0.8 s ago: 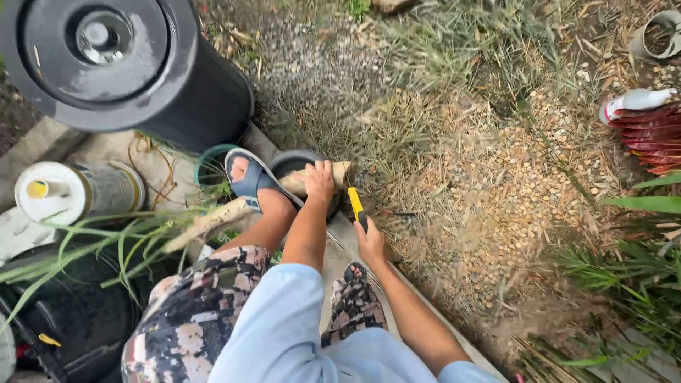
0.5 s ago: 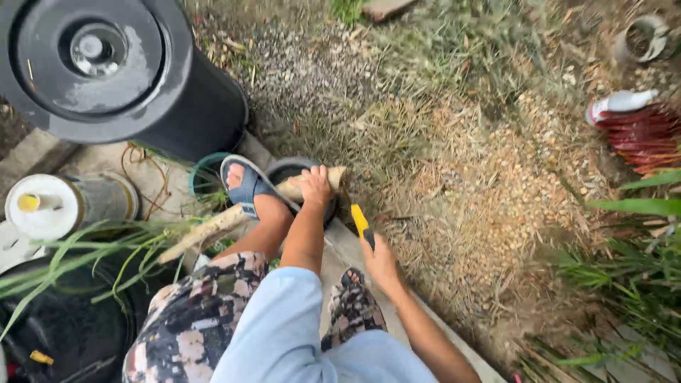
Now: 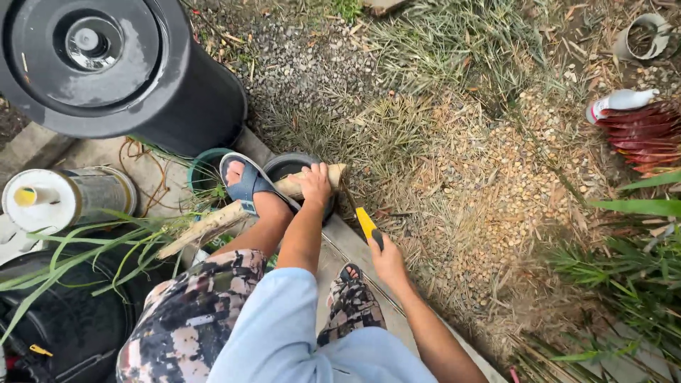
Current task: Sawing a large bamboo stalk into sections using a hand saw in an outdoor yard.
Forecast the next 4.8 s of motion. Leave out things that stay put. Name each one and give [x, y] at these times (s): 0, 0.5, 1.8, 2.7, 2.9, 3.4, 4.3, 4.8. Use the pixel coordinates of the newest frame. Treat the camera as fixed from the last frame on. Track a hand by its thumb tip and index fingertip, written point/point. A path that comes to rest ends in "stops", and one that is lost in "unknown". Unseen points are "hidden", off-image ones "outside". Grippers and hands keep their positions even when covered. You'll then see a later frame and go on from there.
yellow-handled hand saw: [365, 221] [345, 191] [353, 207] [358, 197] [359, 203] [374, 241] [353, 203] [374, 236]
right hand: [370, 239]/[374, 235] [347, 202]/[352, 202] [357, 228]/[362, 220] [356, 211]/[364, 211] [362, 220]/[367, 220] [378, 263]/[382, 259] [353, 222]/[358, 218] [382, 256]/[384, 252]

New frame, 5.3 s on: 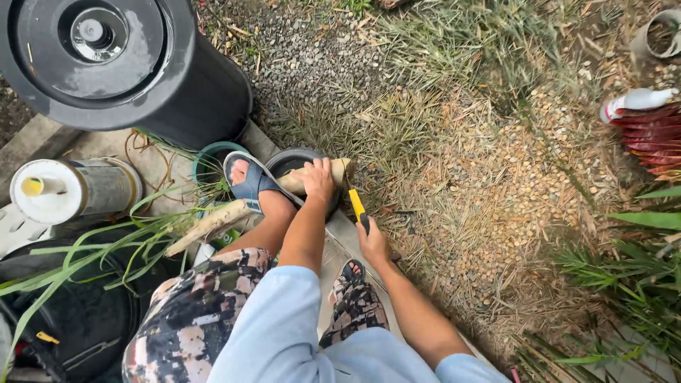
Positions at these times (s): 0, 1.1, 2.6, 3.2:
yellow-handled hand saw: [356, 203] [385, 225] [384, 241] [364, 221]
left hand: [324, 172]/[324, 158] [326, 179]/[326, 167] [330, 190]/[334, 173] [328, 187]/[333, 169]
right hand: [358, 223]/[365, 217] [386, 249]/[393, 254] [390, 260]/[391, 271] [367, 237]/[370, 240]

